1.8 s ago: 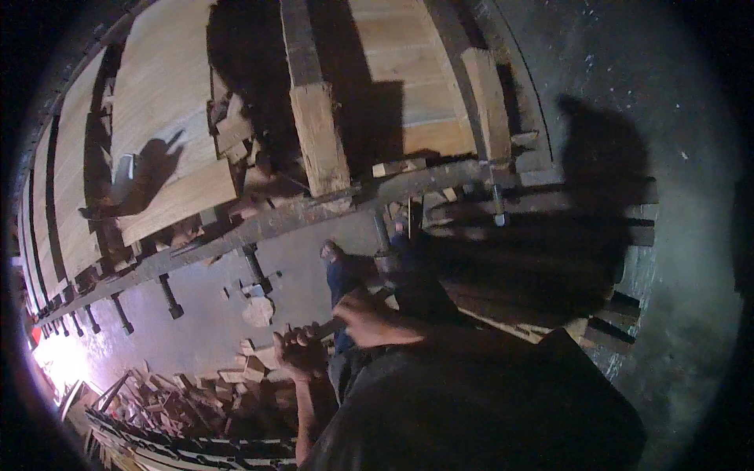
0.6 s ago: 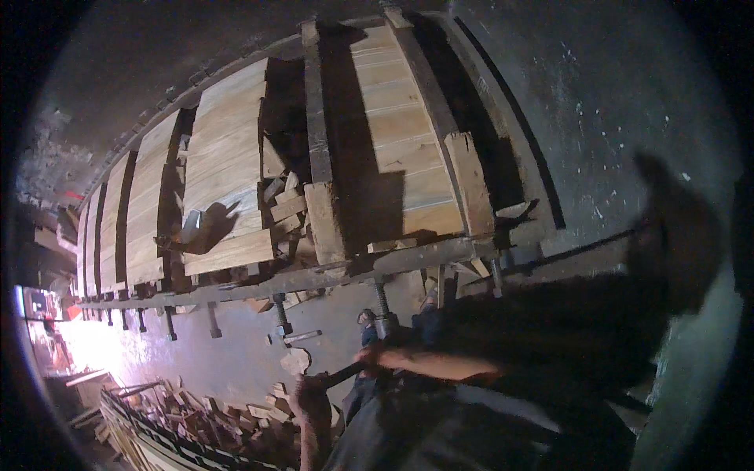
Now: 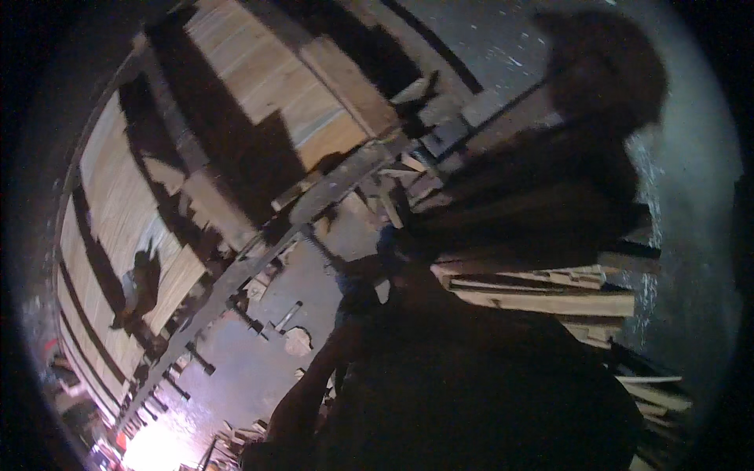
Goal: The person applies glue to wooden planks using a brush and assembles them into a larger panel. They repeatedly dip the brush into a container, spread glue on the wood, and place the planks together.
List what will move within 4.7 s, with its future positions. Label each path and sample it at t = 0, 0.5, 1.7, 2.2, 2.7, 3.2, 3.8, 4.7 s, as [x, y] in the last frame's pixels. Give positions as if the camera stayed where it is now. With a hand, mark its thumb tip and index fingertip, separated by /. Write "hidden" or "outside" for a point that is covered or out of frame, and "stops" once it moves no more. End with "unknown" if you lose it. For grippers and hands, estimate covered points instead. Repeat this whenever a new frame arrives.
long-handled metal socket wrench: [371, 286] [411, 228] [403, 227] [411, 231] [412, 227] [425, 216] [416, 234] [406, 237]
left hand: [367, 342]/[367, 330] [401, 287]/[396, 276] [386, 259]/[384, 251] [383, 289]/[366, 288] [384, 299]/[374, 299] unknown
right hand: [417, 264]/[413, 262] [455, 203]/[443, 198] [410, 225]/[409, 213] [394, 246]/[379, 244] [442, 198]/[428, 200] [443, 223]/[440, 213] [451, 220]/[448, 216] [449, 197]/[437, 194]

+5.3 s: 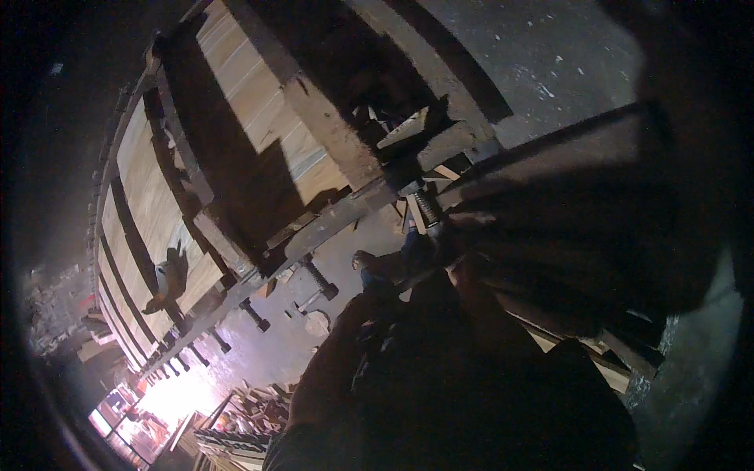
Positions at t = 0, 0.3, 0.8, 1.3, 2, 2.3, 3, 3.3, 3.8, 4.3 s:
long-handled metal socket wrench: [418, 273] [385, 296] [338, 328] [333, 318] [339, 313] [346, 313] [307, 338] [320, 355] [287, 271] [276, 142]
left hand: [386, 313]/[378, 308] [381, 324]/[375, 320] [334, 344]/[328, 340] [327, 326]/[322, 326] [338, 322]/[336, 318] [360, 312]/[358, 306] [320, 335]/[316, 315] [337, 345]/[338, 334] [258, 352]/[247, 345] [343, 378]/[339, 374]
right hand: [461, 244]/[450, 238] [435, 276]/[430, 268] [345, 315]/[342, 306] [355, 298]/[349, 284] [386, 277]/[386, 277] [399, 273]/[400, 273] [377, 321]/[374, 314] [371, 329]/[368, 321] [373, 299]/[380, 286] [359, 212]/[365, 210]

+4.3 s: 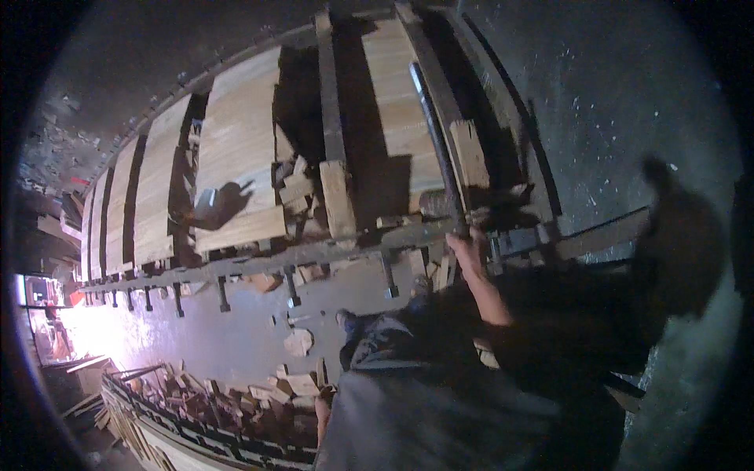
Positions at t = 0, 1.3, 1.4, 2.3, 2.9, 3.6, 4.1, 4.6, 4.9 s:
long-handled metal socket wrench: [438, 153] [330, 297] [316, 306] outside outside hidden hidden hidden hidden
wooden-handled hammer: [304, 318] [304, 318] [304, 318] [304, 318] [304, 318] [299, 320] [288, 330] [294, 370] [330, 325]
left hand: [336, 391]/[332, 386] [340, 290]/[344, 287] [327, 302]/[331, 297] outside [208, 459]/[199, 454] [342, 392]/[339, 397] [344, 394]/[341, 398] [336, 384]/[335, 380] [259, 338]/[254, 332]
right hand: [454, 235]/[455, 237] [421, 300]/[417, 287] [413, 303]/[408, 290] [295, 464]/[290, 461] [238, 416]/[241, 416] [321, 320]/[320, 317] [305, 331]/[300, 328] [328, 374]/[313, 356] [341, 345]/[351, 335]

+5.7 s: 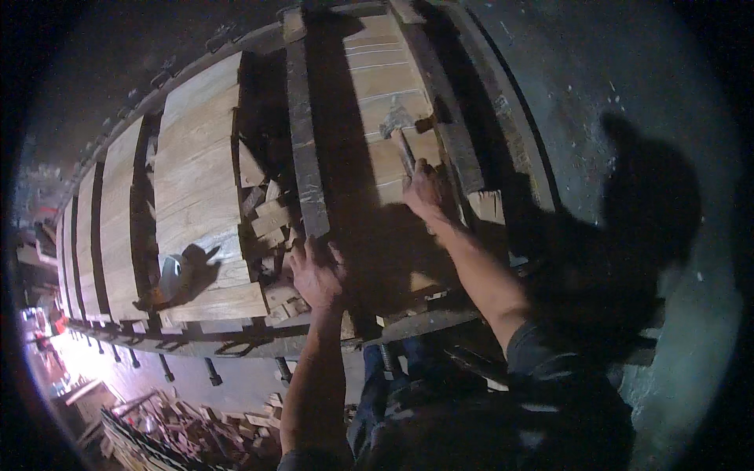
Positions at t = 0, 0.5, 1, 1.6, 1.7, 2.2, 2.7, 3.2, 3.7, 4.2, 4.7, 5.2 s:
wooden-handled hammer: [403, 144] [422, 121] outside [397, 67] [385, 59] [383, 30] [396, 48] [429, 74] [432, 188] [459, 250] [453, 242] [445, 264]
left hand: [329, 247]/[309, 236] [330, 247]/[307, 229] [323, 193]/[295, 166] [321, 197]/[299, 165] [324, 197]/[299, 165] [332, 201]/[299, 174] [330, 201]/[301, 168] [331, 193]/[296, 162] [316, 180]/[298, 165] [263, 308]/[251, 295] [341, 416]/[327, 409] [306, 426]/[294, 416]
right hand: [406, 184]/[420, 165] [407, 116]/[427, 104] [403, 9]/outside [382, 59]/[396, 42] [381, 64]/[395, 45] [375, 39]/[388, 23] [381, 57]/[389, 54] [395, 99]/[411, 83] [420, 213]/[433, 192] [442, 278]/[453, 250] [441, 271]/[444, 265] [411, 335]/[415, 316]

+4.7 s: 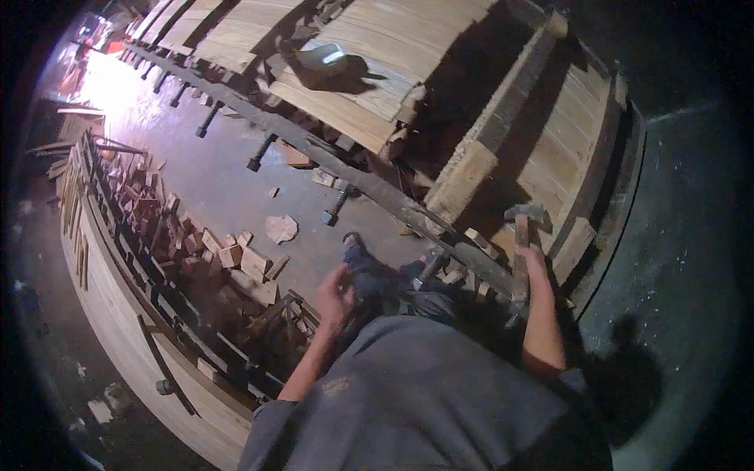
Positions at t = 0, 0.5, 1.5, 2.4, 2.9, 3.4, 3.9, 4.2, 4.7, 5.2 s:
cut plastic glue jug: [316, 64] [316, 64] [316, 64] [316, 64] [325, 62] [328, 56] [340, 64] stops
left hand: [352, 283]/[348, 266] [294, 270]/[293, 253] unknown
right hand: [520, 247]/[520, 247] [490, 261]/[502, 252] [382, 167]/[385, 156] [374, 202]/[383, 197] [383, 204]/[388, 198] [383, 155]/[392, 150] [451, 100]/[453, 97] [481, 37]/[491, 42] [480, 36]/[493, 43] [491, 22]/[499, 30]

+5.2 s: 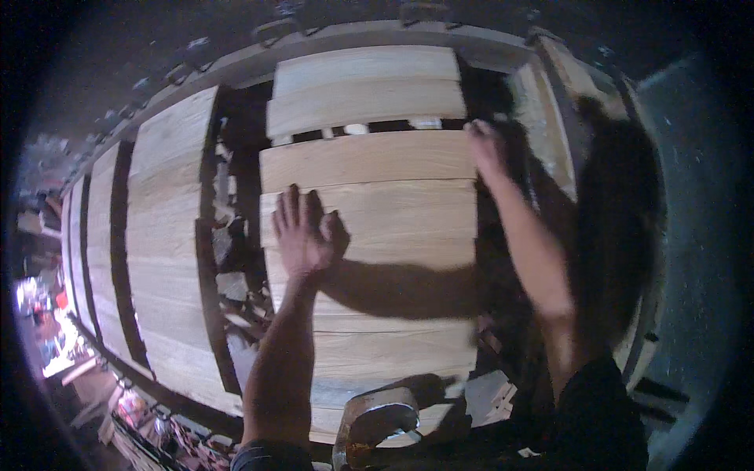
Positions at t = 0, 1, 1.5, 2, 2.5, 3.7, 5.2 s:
small glue brush: [406, 438] [406, 438] [406, 438] [399, 434] [399, 431] [422, 435] [399, 303]
light tan wooden plank: [371, 210] [385, 247] [386, 268] stops
orange-tinted wooden plank: [369, 158] [373, 205] stops
left hand: [331, 217]/[310, 191] [291, 254]/[263, 227] [281, 293]/[281, 270] [312, 384]/[293, 372] [319, 387]/[300, 375] [320, 366]/[299, 353] [319, 369]/[297, 355]
right hand: [469, 125]/[478, 123] [485, 270]/[497, 240] [463, 389]/[461, 380] [411, 425]/[410, 410] [405, 420]/[401, 408] [448, 425]/[452, 431] [426, 291]/[433, 278]

